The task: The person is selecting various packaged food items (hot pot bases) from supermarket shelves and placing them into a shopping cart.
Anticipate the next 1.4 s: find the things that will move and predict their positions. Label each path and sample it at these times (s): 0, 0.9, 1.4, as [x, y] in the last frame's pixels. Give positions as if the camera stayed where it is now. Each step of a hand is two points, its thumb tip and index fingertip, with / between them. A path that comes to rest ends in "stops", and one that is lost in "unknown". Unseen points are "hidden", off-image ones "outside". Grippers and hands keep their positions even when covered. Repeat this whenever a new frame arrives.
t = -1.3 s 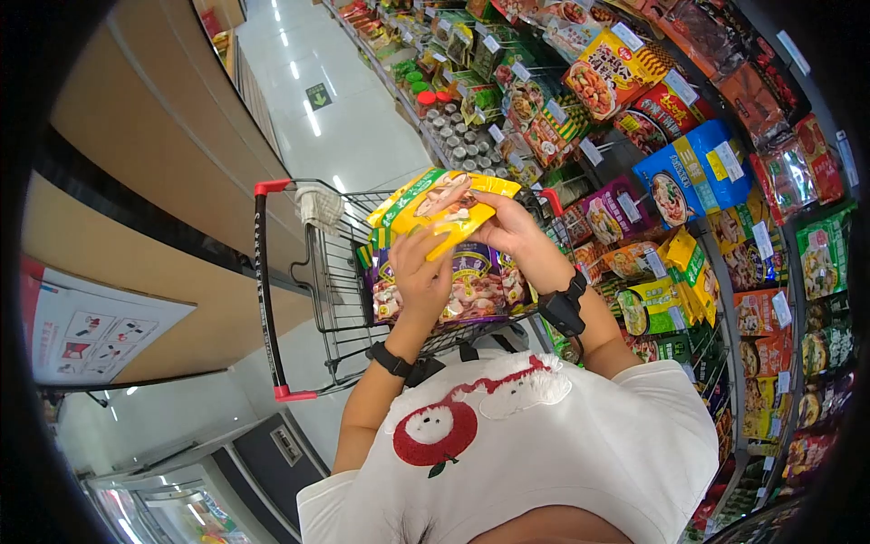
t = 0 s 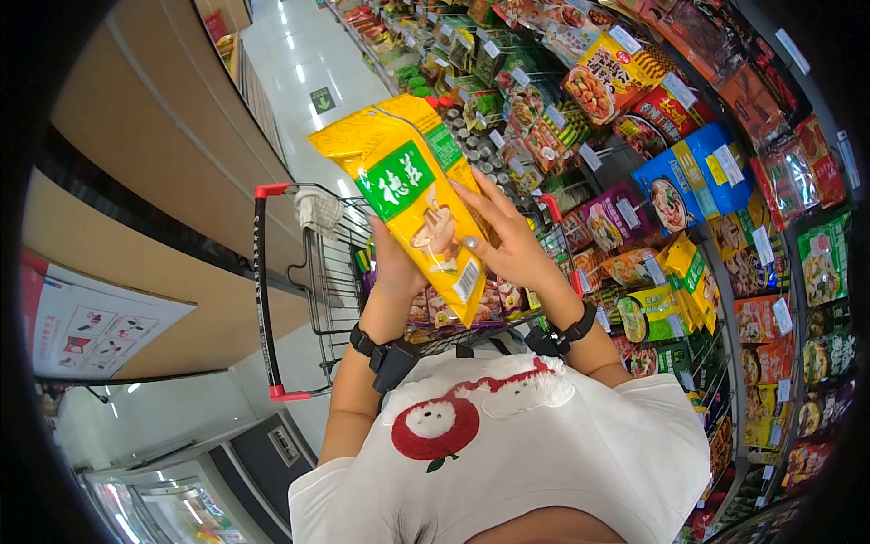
yellow hot pot base packets: [412, 201] [476, 219] [500, 250]
left hand: [361, 215]/[427, 184] [435, 218]/[489, 202] [473, 222]/[500, 234]
right hand: [466, 238]/[463, 188] [511, 249]/[514, 206] [521, 250]/[544, 226]

